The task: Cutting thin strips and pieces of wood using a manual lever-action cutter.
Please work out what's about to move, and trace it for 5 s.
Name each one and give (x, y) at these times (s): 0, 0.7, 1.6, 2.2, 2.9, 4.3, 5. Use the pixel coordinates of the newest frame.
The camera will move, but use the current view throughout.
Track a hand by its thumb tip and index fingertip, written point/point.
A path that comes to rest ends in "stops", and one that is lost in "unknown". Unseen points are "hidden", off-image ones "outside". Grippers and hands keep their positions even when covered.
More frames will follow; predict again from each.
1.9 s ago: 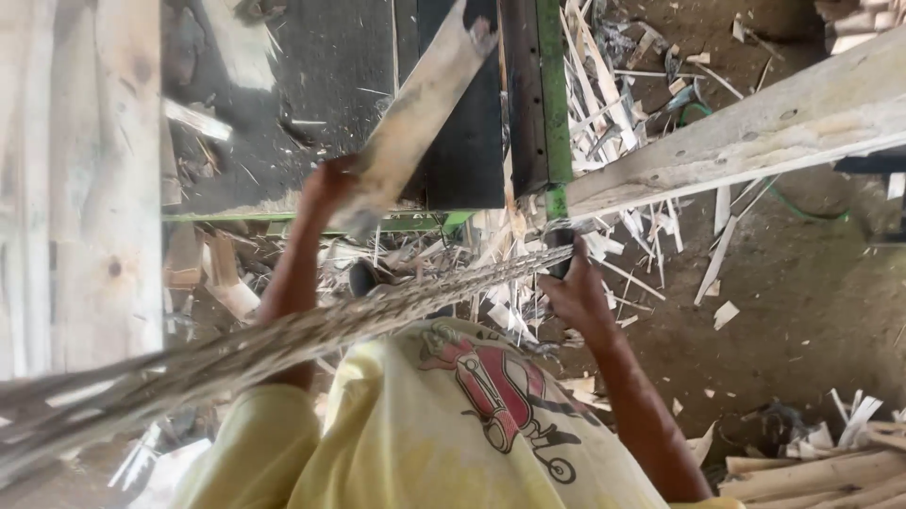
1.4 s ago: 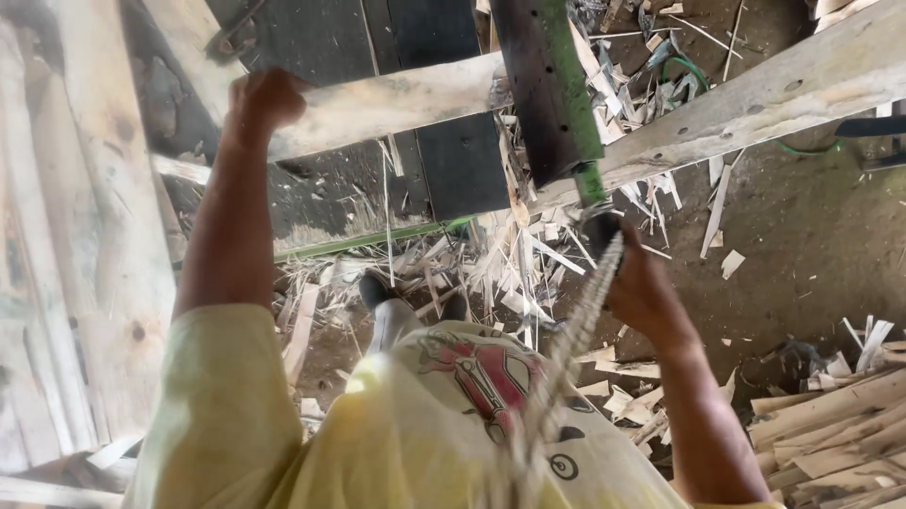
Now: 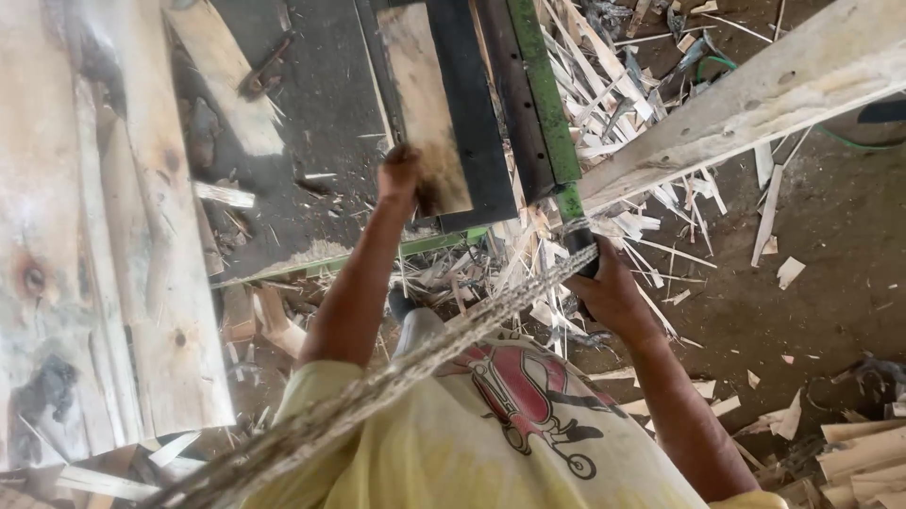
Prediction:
manual cutter's green blade lever: (538, 106) (526, 115) (512, 119) (476, 91) hidden hidden hidden
pale veneer strip with dark stains: (425, 106) (463, 98) (415, 160) (319, 385) outside outside outside
large knotted veneer sheet with pointed corner and split: (35, 212) (35, 212) (35, 212) (35, 212) (35, 212) (35, 212) outside
left hand: (417, 153)/(419, 149) (455, 148)/(444, 116) (405, 223)/(398, 193) (289, 417)/(288, 392) outside (70, 431)/(23, 462) (23, 487)/(38, 483)
right hand: (565, 275)/(582, 242) (567, 281)/(580, 237) (555, 273)/(566, 239) (391, 244)/(395, 239) (325, 336)/(320, 327) (197, 377)/(208, 354) (152, 346)/(171, 323)

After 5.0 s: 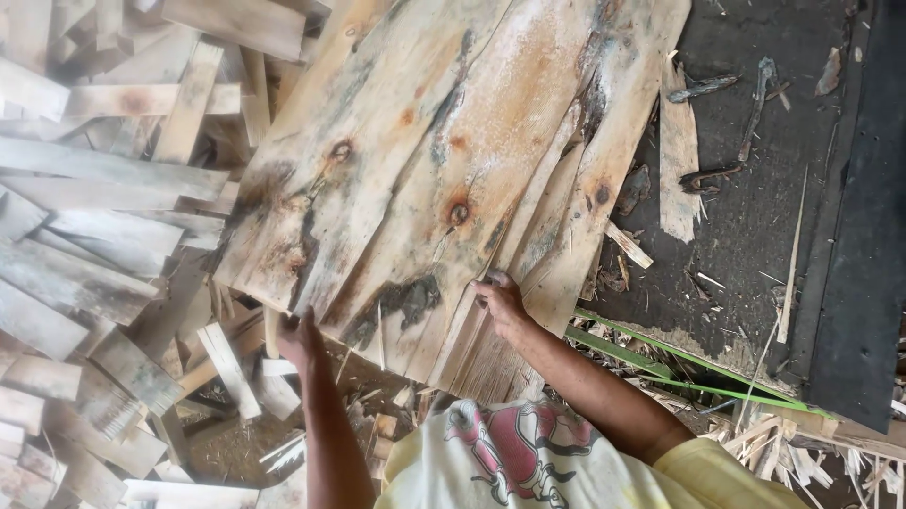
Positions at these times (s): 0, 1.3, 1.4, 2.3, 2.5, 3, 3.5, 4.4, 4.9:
large knotted veneer sheet with pointed corner and split: (495, 141) (478, 159) (482, 160) (480, 148) (490, 146) (485, 89) (575, 153) (626, 206) (643, 231)
large veneer sheet with dark stained edges: (340, 156) (318, 186) (320, 181) (321, 147) (336, 146) (322, 138) (333, 141) (344, 177) (375, 172)
left hand: (307, 308)/(306, 312) (289, 298)/(291, 294) (279, 290)/(282, 283) (216, 262)/(221, 261) (253, 277)/(264, 264) (248, 297)/(261, 281) (235, 267)/(245, 257) (260, 346)/(275, 337) (352, 325)/(352, 322)
right hand: (472, 283)/(482, 274) (474, 257)/(492, 236) (475, 255)/(489, 241) (475, 233)/(489, 229) (462, 237)/(486, 229) (489, 157)/(488, 138) (612, 227)/(614, 222) (592, 337)/(624, 309) (501, 374)/(535, 340)

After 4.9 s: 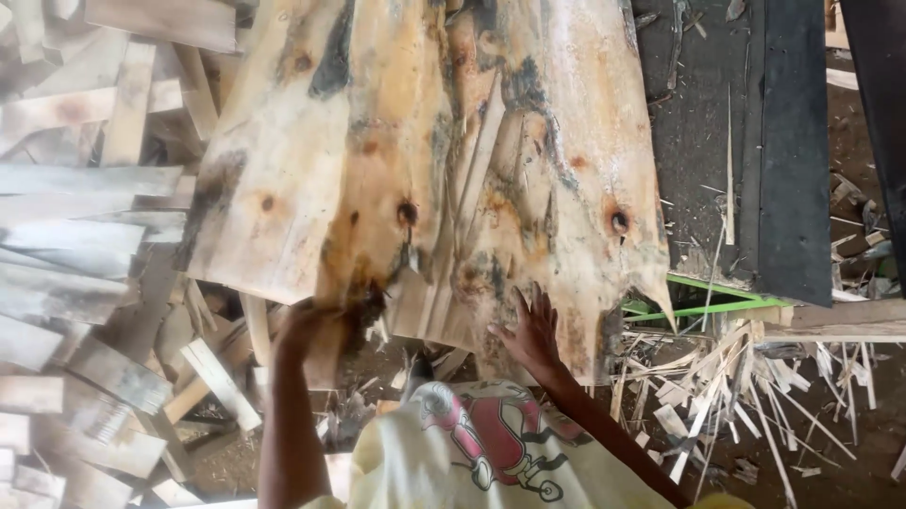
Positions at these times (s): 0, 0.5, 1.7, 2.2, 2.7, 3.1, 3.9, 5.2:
large knotted veneer sheet with pointed corner and split: (595, 156) (582, 152) (558, 191) stops
large veneer sheet with dark stained edges: (333, 156) (302, 166) (308, 197) (312, 209) (284, 134) stops
curved dark bark scrap: hidden hidden hidden hidden (483, 104) (483, 104) (463, 8) hidden
left hand: (340, 309)/(339, 307) (293, 337)/(288, 330) (392, 262)/(418, 225) (408, 260)/(405, 258) (377, 256)/(372, 239) (387, 208)/(345, 191) (372, 219)/(327, 195) (368, 219)/(324, 203)
right hand: (493, 328)/(519, 288) (481, 318)/(517, 274) (467, 246)/(490, 208) (457, 266)/(485, 228) (458, 274)/(485, 237) (459, 171)/(469, 143) (463, 50)/(467, 50) (644, 237)/(679, 233)

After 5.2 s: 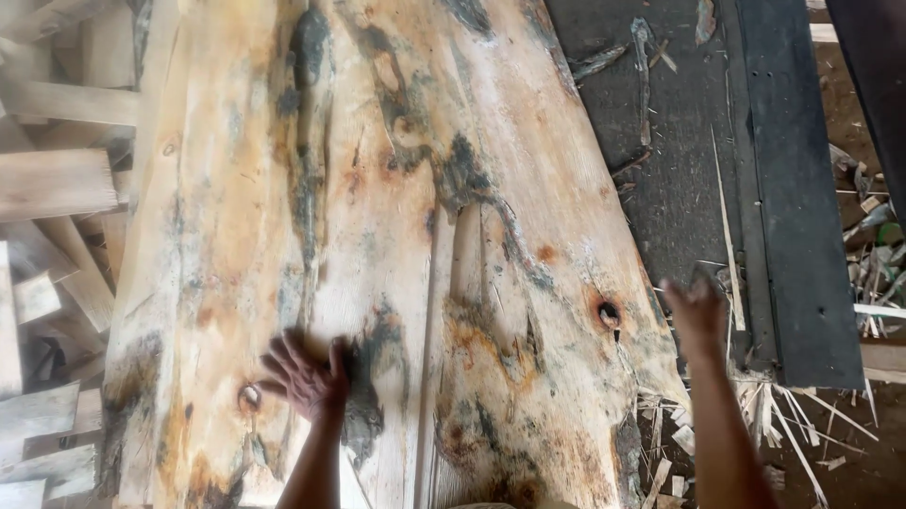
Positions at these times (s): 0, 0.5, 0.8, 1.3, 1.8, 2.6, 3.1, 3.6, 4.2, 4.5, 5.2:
tan veneer strip with jagged ends: hidden hidden hidden hidden (571, 172) (571, 172) (571, 172) (571, 172) (571, 172) (571, 172) (604, 261)
large knotted veneer sheet with pointed corner and split: (552, 219) (552, 219) (561, 214) (572, 221) (403, 315) (414, 316) stops
narrow dark bark strip: hidden hidden hidden hidden hidden (420, 149) (410, 122) (512, 120) hidden hidden hidden
left hand: (337, 338)/(280, 329) (326, 331)/(287, 328) (486, 461)/(460, 474) outside outside (402, 378)/(346, 365) (402, 378)/(342, 368) (398, 379)/(339, 367) (392, 389)/(329, 378) (390, 387)/(326, 378) (387, 386)/(329, 370)
right hand: (663, 280)/(699, 262) (675, 362)/(700, 358) (702, 344)/(701, 344) (774, 380)/(766, 377) outside (420, 188)/(455, 146) (412, 163)/(416, 121) (499, 165)/(514, 131) (714, 146)/(733, 140) (546, 219)/(585, 178) (619, 305)/(614, 297)

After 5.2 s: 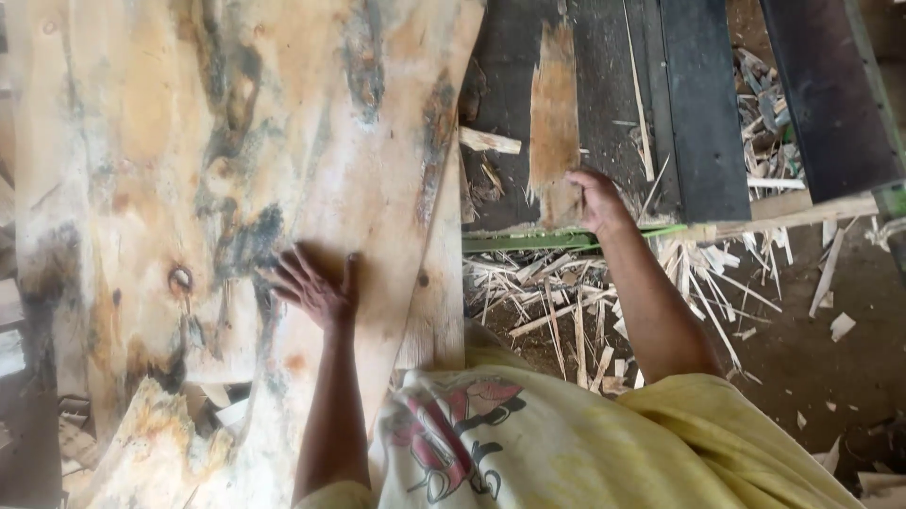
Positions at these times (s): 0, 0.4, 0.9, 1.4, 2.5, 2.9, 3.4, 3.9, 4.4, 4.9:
tan veneer strip with jagged ends: (555, 124) (545, 198) (596, 95) (574, 71) (574, 71) (574, 71) (603, 60) (671, 12) (607, 190) (629, 216)
large knotted veneer sheet with pointed corner and split: (361, 205) (361, 205) (359, 244) (349, 260) (331, 156) (467, 126) (487, 153) stops
left hand: (351, 257)/(289, 247) (350, 324)/(298, 303) (272, 412)/(251, 419) (225, 439)/(218, 445) (242, 249)/(248, 286) (452, 255)/(408, 219) (464, 266)/(425, 234) (455, 263)/(413, 233) (507, 260)/(490, 244) (567, 225)/(564, 209)
right hand: (568, 173)/(563, 169) (546, 253)/(543, 250) (606, 150)/(617, 141) (394, 345)/(394, 333) (424, 60)/(427, 8) (535, 158)/(547, 146) (559, 113)/(559, 114) (676, 40)/(684, 44) (603, 218)/(604, 217) (731, 279)/(708, 270)

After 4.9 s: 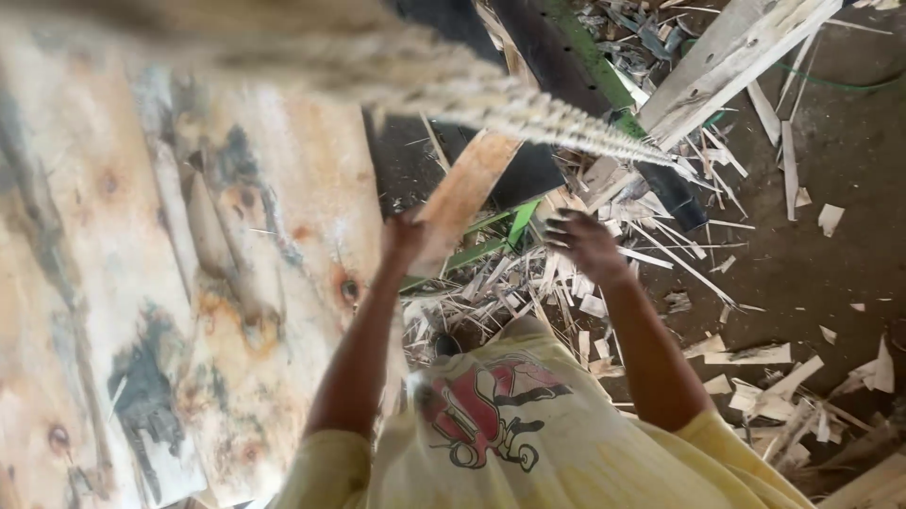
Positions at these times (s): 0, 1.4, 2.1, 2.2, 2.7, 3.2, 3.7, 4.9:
manual cutter's green blade lever: (566, 64) (536, 104) (561, 70) (558, 66) (551, 81) (541, 116) (560, 92) (534, 91)
tan veneer strip with jagged ends: (467, 191) (464, 142) (454, 113) (466, 111) (510, 117) (507, 118) (455, 128) (440, 133)
left hand: (423, 221)/(420, 207) (417, 160)/(414, 151) (437, 143)/(437, 156) (453, 140)/(452, 147) (503, 136)/(484, 132) (501, 141)/(485, 129) (469, 133)/(448, 139) (449, 135)/(443, 147)
right hand: (568, 212)/(558, 211) (604, 223)/(608, 192) (638, 200)/(633, 176) (637, 197)/(633, 173) (630, 211)/(624, 181) (617, 230)/(618, 200) (638, 213)/(635, 192) (603, 217)/(601, 200)

